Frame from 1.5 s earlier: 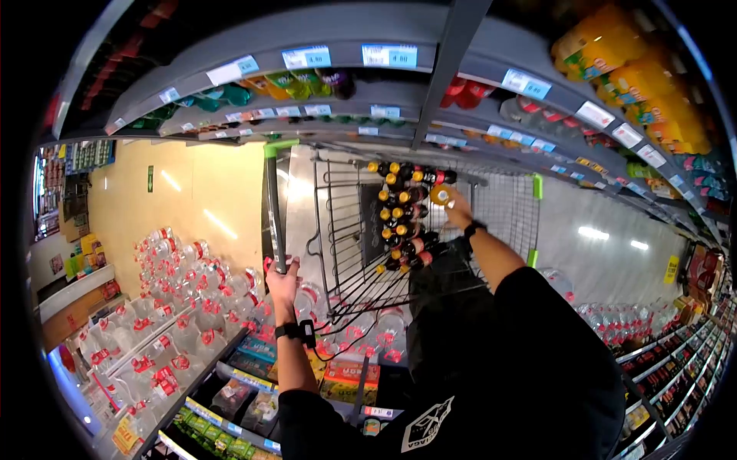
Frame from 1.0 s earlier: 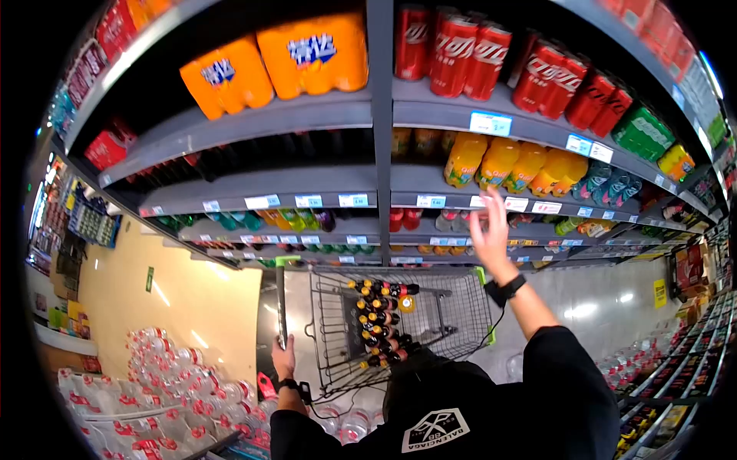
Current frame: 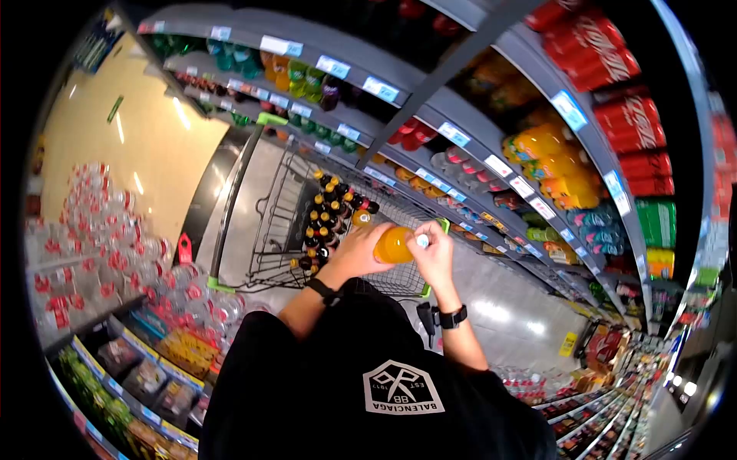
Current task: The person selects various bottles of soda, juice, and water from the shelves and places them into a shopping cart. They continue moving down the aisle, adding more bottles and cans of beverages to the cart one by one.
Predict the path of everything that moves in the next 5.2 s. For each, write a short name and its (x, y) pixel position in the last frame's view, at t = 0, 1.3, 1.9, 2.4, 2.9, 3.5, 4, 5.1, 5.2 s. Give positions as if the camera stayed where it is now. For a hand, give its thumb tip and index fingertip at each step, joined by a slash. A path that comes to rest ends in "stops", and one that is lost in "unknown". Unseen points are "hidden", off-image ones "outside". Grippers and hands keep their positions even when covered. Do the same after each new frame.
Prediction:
orange juice bottle with white cap: (396, 244) (343, 238) (343, 238) (343, 238) (343, 238) (343, 238) (343, 238) (351, 238) (350, 237)
orange juice bottle with white cap: (533, 144) (533, 144) (533, 144) (533, 144) (535, 152) (420, 260) (374, 260) (360, 252) (357, 252)
left hand: (388, 259)/(386, 220) (238, 207)/(228, 214) (233, 199)/(222, 198) (320, 260)/(304, 238) (373, 299)/(370, 285) (384, 282)/(365, 260) (327, 259)/(331, 259) (354, 240)/(346, 231) (353, 240)/(346, 231)
right hand: (409, 232)/(418, 233) (412, 284)/(413, 281) (465, 326)/(463, 326) (563, 182)/(578, 172) (558, 144)/(561, 143) (436, 260)/(438, 251) (377, 257)/(380, 253) (356, 251)/(360, 242) (353, 254)/(356, 244)

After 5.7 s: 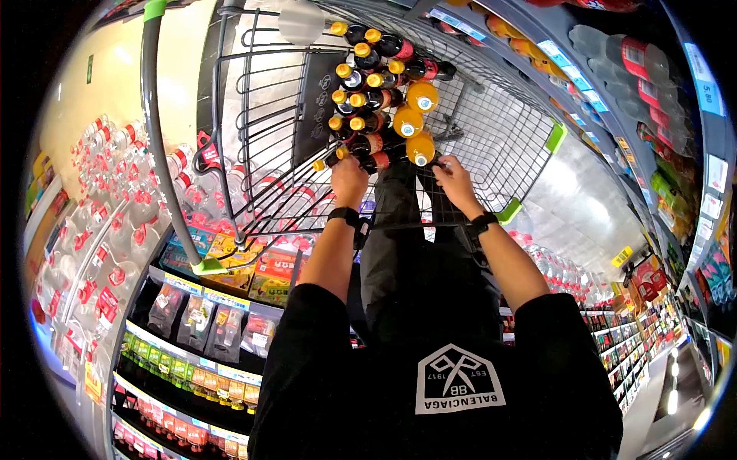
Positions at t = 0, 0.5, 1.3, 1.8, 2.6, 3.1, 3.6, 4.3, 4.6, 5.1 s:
wire shopping cart with green corners: (380, 127) (380, 127) (380, 127) (380, 127) (380, 127) (380, 127) (362, 128) (362, 143) (363, 135) (384, 123)
orange juice bottle with white cap: hidden hidden hidden hidden (623, 355) (524, 325) (487, 222) (452, 98) (446, 117) (446, 117)
left hand: (358, 163)/(355, 157) (362, 169)/(357, 164) (459, 202)/(458, 187) unknown
right hand: (434, 165)/(439, 159) (502, 196)/(502, 193) (551, 252)/(552, 244) (577, 296)/(585, 283) (594, 354)/(630, 343) (508, 342)/(522, 304) (475, 239)/(491, 206) (446, 107)/(463, 85) (480, 155)/(484, 137) (707, 299)/(719, 297)

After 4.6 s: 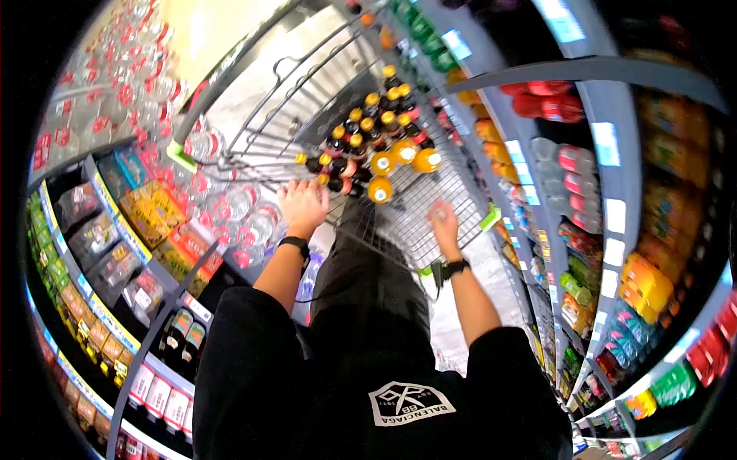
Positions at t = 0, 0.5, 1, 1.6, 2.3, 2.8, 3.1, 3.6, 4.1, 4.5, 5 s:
wire shopping cart with green corners: (357, 149) (374, 146) stops
orange drink bottle with orange cap: (643, 279) (643, 279) (642, 274) (514, 287) (428, 244) (425, 216) (423, 187) (410, 169) stops
left hand: (323, 186)/(315, 182) (359, 191)/(361, 188) (417, 247)/(422, 237) (426, 267)/(425, 251) (401, 188)/(397, 168) (440, 161)/(438, 152) (436, 154)/(435, 144) (422, 185)/(428, 164) (394, 284)/(399, 263) (413, 324)/(423, 303) (418, 355)/(426, 334)
right hand: (430, 208)/(437, 198) (616, 325)/(629, 323) (657, 278)/(651, 287) (509, 302)/(545, 284) (420, 242)/(443, 230) (417, 212)/(435, 202) (410, 183)/(431, 168) (409, 203)/(418, 190) (434, 302)/(437, 296) (466, 324)/(471, 318) (652, 323)/(660, 325)

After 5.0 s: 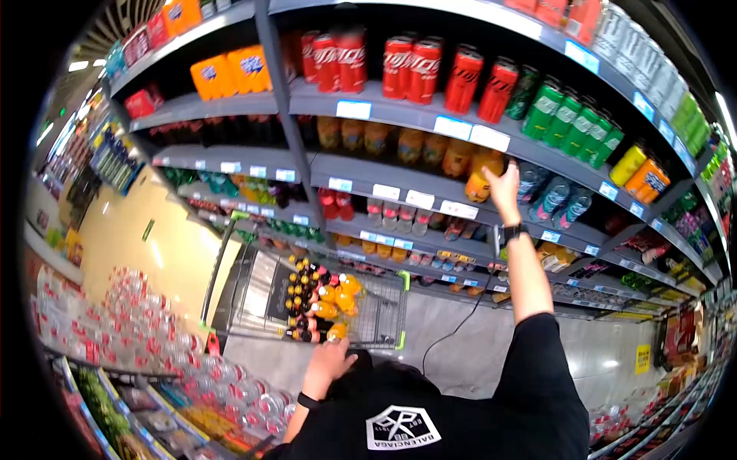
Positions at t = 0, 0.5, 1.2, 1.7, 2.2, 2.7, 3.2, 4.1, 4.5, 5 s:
orange juice bottle with white cap: (337, 332) (337, 332) (338, 332) (328, 319) stops
orange drink bottle with orange cap: (484, 176) (462, 194) (369, 323) (350, 313) (352, 321) stops
left hand: (355, 354)/(348, 337) (337, 350)/(331, 338) (334, 341)/(331, 343) (326, 316)/(319, 322) (329, 317)/(324, 319) (320, 330)/(317, 327) (366, 358)/(362, 349) (426, 346)/(425, 334) (412, 334)/(405, 322) (438, 354)/(428, 347)
right hand: (484, 169)/(500, 158) (444, 196)/(462, 178) (357, 311)/(367, 309) (338, 311)/(346, 302) (347, 322)/(353, 311) (374, 339)/(378, 333) (450, 389)/(453, 385) (481, 369)/(481, 367) (528, 192)/(544, 179) (506, 190)/(520, 170)

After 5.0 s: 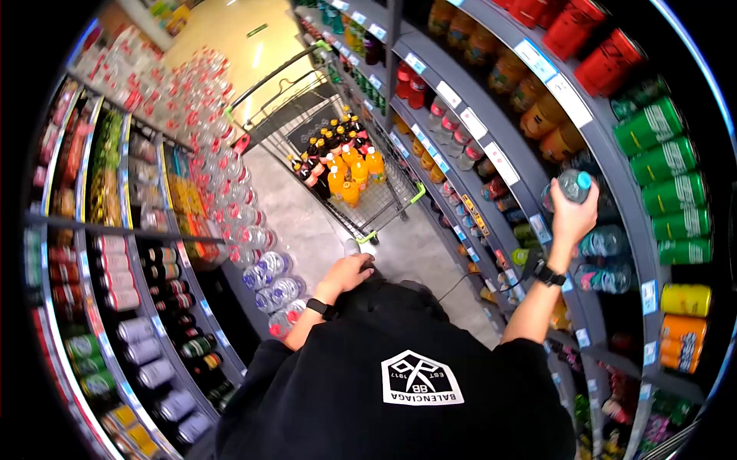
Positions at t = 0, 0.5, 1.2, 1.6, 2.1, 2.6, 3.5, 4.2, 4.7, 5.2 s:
clear bottle with teal cap and label: (568, 190) (384, 202) (380, 171) (386, 172) stops
clear bottle with teal cap and label: (601, 243) (601, 243) (601, 243) (601, 243) (601, 243) (601, 243) (586, 239) (486, 253) (360, 234) (348, 225)
clear bottle with teal cap and label: (605, 278) (605, 278) (605, 278) (605, 278) (605, 278) (605, 278) (605, 282) (605, 282) (554, 263) (396, 182)
left hand: (369, 268)/(369, 256) (369, 226)/(359, 190) (319, 225)/(314, 219) (322, 269)/(317, 268) (303, 243)/(301, 238) (337, 195)/(341, 189) (619, 265)/(627, 243) (527, 269)/(533, 244) (357, 227)/(358, 208) (328, 201)/(330, 190)
right hand: (556, 178)/(587, 176) (376, 200)/(395, 175) (371, 172)/(382, 158) (381, 176)/(389, 162) (390, 192)/(393, 188) (489, 241)/(497, 236) (602, 269)/(615, 280) (614, 272)/(631, 278) (559, 248)/(587, 264) (387, 182)/(407, 163)

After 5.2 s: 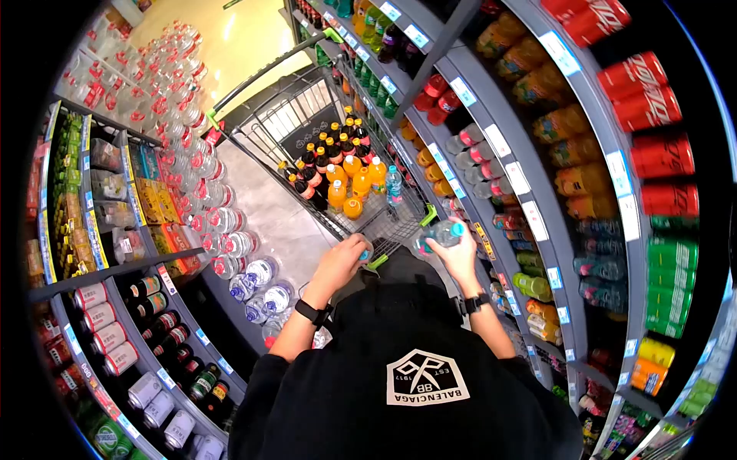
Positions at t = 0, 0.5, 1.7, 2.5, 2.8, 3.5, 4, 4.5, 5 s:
wire shopping cart with green corners: (334, 161) (334, 161) (334, 161) (331, 161) (345, 179) (374, 242) (399, 272) stops
clear bottle with teal cap and label: (362, 254) (368, 252) hidden (367, 214) stops
clear bottle with teal cap and label: (438, 237) (383, 196) hidden (362, 187) stops
left hand: (364, 258)/(367, 246) (376, 235)/(371, 223) (356, 238)/(353, 235) (383, 281)/(379, 261) (391, 287)/(385, 270) (404, 314)/(403, 302) (394, 316)/(391, 307) (376, 343)/(370, 333) (413, 356)/(408, 346)
right hand: (429, 237)/(450, 217) (382, 202)/(378, 185) (444, 267)/(447, 263) (418, 414)/(419, 413) (436, 422)/(438, 421) (443, 402)/(444, 398) (587, 357)/(593, 352) (621, 308)/(626, 307) (616, 314)/(620, 311)

